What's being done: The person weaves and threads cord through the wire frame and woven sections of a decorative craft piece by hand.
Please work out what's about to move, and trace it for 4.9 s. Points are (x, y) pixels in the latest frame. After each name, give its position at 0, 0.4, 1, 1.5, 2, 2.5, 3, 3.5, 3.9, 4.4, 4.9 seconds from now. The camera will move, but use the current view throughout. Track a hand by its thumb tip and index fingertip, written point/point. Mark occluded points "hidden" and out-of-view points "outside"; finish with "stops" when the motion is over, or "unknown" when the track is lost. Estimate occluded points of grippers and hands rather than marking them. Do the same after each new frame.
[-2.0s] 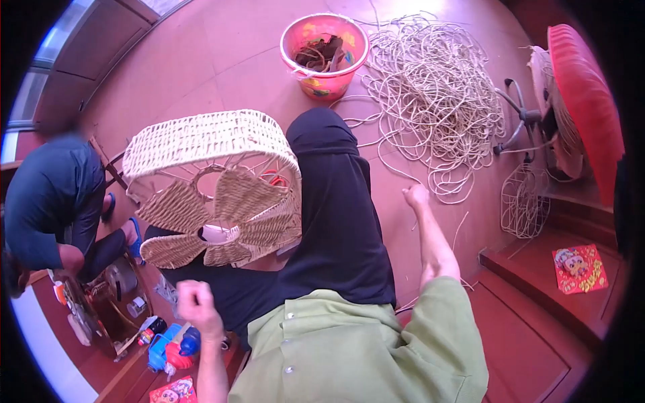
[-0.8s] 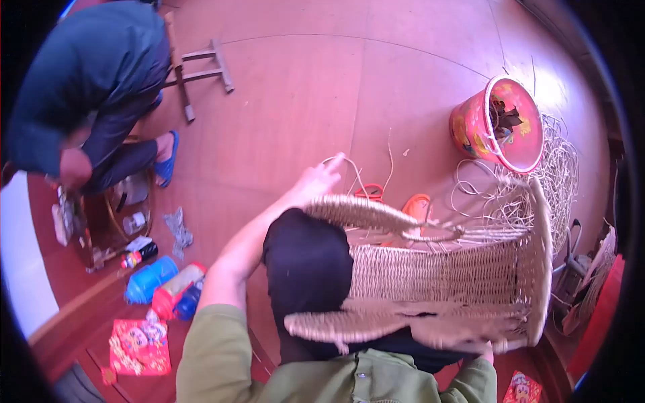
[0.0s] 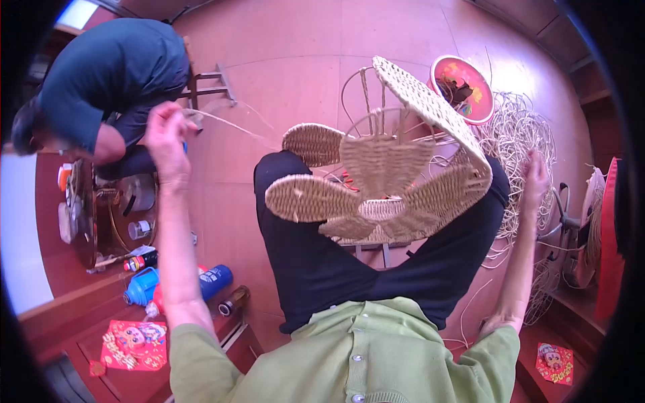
woven flower-shaped wire basket: (388, 166) (388, 166) (388, 166) (388, 166) (390, 175) (388, 159) (358, 150) (377, 160) (375, 157) (379, 176) (380, 175)
length of beige cord: (224, 121) outside (354, 176) (540, 235) (508, 207) (516, 221) (509, 224) (454, 256) (438, 256) (452, 270) (499, 224)
right hand: (530, 157)/(530, 150) (392, 252)/(384, 229) (516, 224)/(516, 221) (549, 226)/(545, 222) (522, 202)/(514, 196) (523, 220)/(516, 213) (515, 229)/(512, 217) (441, 263)/(437, 253) (422, 265)/(419, 255) (442, 270)/(440, 263) (501, 230)/(498, 223)

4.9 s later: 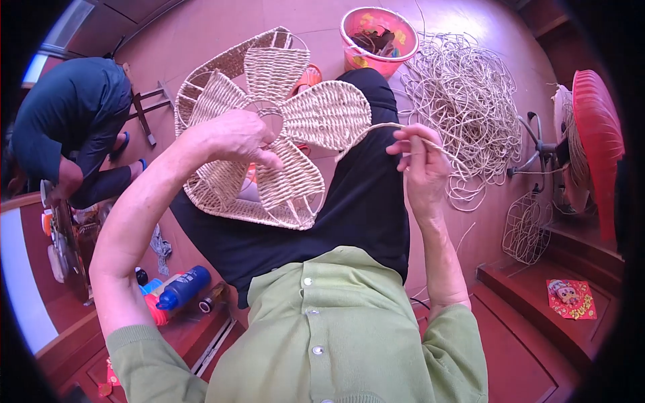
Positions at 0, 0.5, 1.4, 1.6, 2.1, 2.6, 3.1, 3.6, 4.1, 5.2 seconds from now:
length of beige cord: (408, 131) (387, 180) (396, 165) (384, 171) (416, 149) (408, 133) (398, 143) (386, 126) (391, 119) (388, 130)
left hand: (277, 168)/(251, 147) (344, 140)/(338, 132) (346, 191)/(346, 183) (364, 209)/(366, 198) outside/(164, 402) (323, 79)/(331, 70) (338, 89)/(332, 86) (333, 92)/(336, 81) (338, 103)/(341, 66) (326, 144)/(326, 110)
right hand: (414, 138)/(406, 131) (404, 181)/(386, 181) (394, 160)/(382, 157) (377, 177)/(376, 170) (410, 137)/(401, 126) (404, 131)/(393, 126) (390, 140)/(380, 134) (362, 125)/(357, 117) (356, 113)/(347, 104) (372, 122)/(346, 122)

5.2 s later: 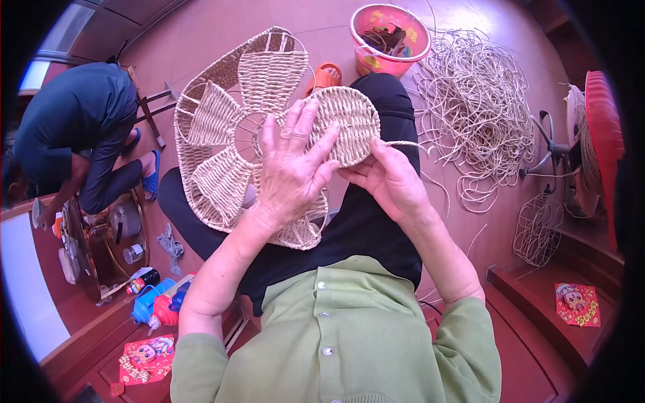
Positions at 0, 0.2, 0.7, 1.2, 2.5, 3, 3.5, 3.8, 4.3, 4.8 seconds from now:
woven flower-shaped wire basket: (267, 136) (266, 136) (261, 135) (254, 143) (257, 136) (260, 136) (262, 136) (262, 136) (261, 137) (263, 146)
length of beige cord: (398, 143) (398, 145) (399, 152) (399, 122) (383, 162) (383, 157) (383, 151) (382, 148) (412, 154) (389, 242)
left hand: (333, 159)/(332, 123) (339, 177)/(340, 139) (354, 210)/(342, 155) (306, 213)/(295, 177) (313, 142)/(309, 135) (315, 141)/(309, 136) (314, 140)/(306, 136) (314, 148)/(302, 145) (274, 143)/(264, 124) (345, 246)/(352, 216)
right hand: (381, 135)/(353, 134) (379, 140)/(357, 140) (384, 142)/(354, 139) (441, 141)/(423, 120) (356, 143)/(341, 126) (348, 144)/(342, 125) (347, 140)/(340, 121) (350, 134)/(334, 120) (430, 135)/(400, 133) (457, 211)/(424, 233)

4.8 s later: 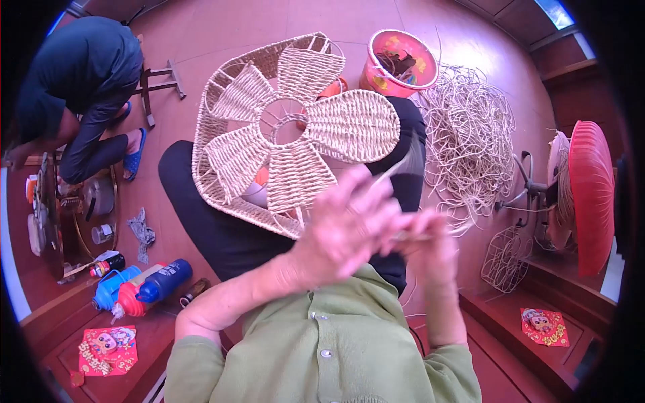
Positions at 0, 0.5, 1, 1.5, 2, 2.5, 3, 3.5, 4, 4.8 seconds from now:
woven flower-shaped wire basket: (289, 128) (289, 128) (289, 128) (285, 141) (286, 142) (284, 144) (284, 143) (284, 144) stops
length of beige cord: (408, 234) (385, 255) (332, 229) (319, 226) (196, 244) (262, 227) (254, 219) (285, 223) (267, 259) (282, 245)
left hand: (367, 236)/(386, 204) (329, 259)/(324, 259) (284, 241)/(286, 237) (286, 228)/(284, 213) (51, 279)/(44, 284) (221, 236)/(222, 228) (222, 238)/(217, 218) (273, 230)/(273, 220) (236, 300)/(237, 295) (282, 244)/(295, 238)
right hand: (462, 213)/(435, 230) (407, 237)/(418, 241) (345, 235)/(340, 225) (307, 224)/(294, 221) (331, 237)/(322, 227) (330, 233)/(324, 223) (329, 224)/(319, 215) (352, 232)/(353, 224) (300, 282)/(292, 268) (306, 248)/(311, 224)

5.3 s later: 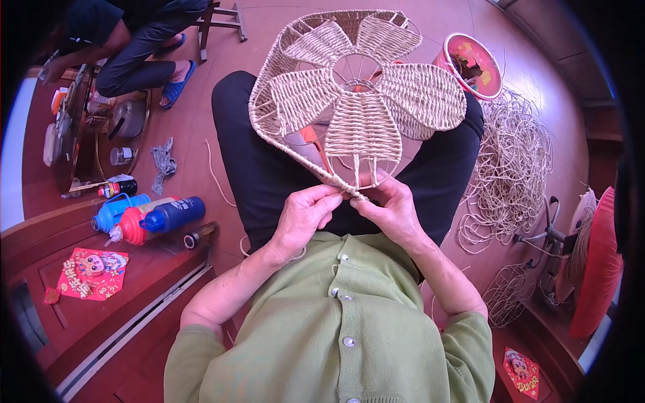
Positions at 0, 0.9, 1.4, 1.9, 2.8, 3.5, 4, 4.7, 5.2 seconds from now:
woven flower-shaped wire basket: (355, 99) (359, 101) (361, 96) (361, 93) (362, 92) (372, 90) (364, 97) (364, 93) (366, 90)
length of beige cord: (338, 197) (348, 193) (346, 193) (347, 195) (339, 201) (367, 186) (367, 188) (385, 185) (405, 182)
left hand: (338, 195)/(347, 192) (344, 185)/(353, 197) (341, 187)/(348, 202) (344, 189)/(348, 206) (327, 183)/(327, 179) (365, 185)/(368, 177) (366, 170)/(364, 168) (360, 206)/(365, 172) (368, 200)/(367, 171)
right hand: (355, 202)/(350, 186) (356, 182)/(343, 174) (354, 183)/(344, 177) (357, 187)/(347, 177) (361, 163)/(351, 167) (365, 178)/(354, 169) (367, 181)/(359, 167) (427, 175)/(421, 175) (476, 163)/(477, 163)

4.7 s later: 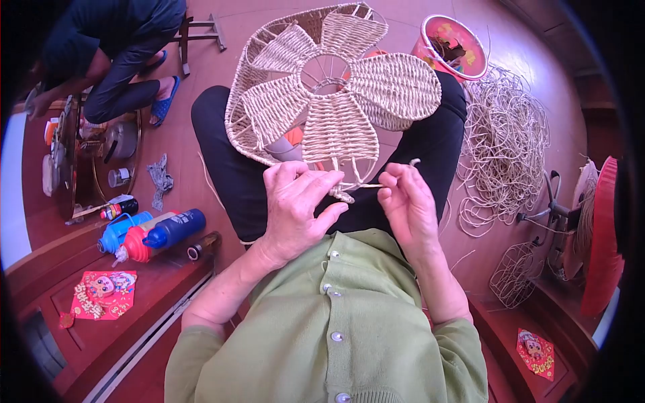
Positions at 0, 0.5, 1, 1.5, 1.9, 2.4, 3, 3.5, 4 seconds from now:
length of beige cord: (363, 185) (382, 180) (369, 201) (372, 199) (349, 219) (347, 169) (338, 185) (323, 193) (336, 190)
left hand: (339, 209)/(339, 175) (347, 202)/(341, 174) (339, 204)/(338, 174) (340, 204)/(339, 180) (340, 205)/(341, 184) (335, 187)/(330, 181) (331, 197)/(325, 174) (302, 209)/(300, 203) (295, 194)/(295, 193)
right hand: (407, 169)/(400, 170) (458, 151)/(459, 151) (405, 225)/(408, 217) (414, 222)/(415, 222) (365, 270)/(369, 267) (415, 141)/(426, 121) (351, 178)/(337, 172) (344, 198)/(338, 178) (349, 192)/(361, 180)

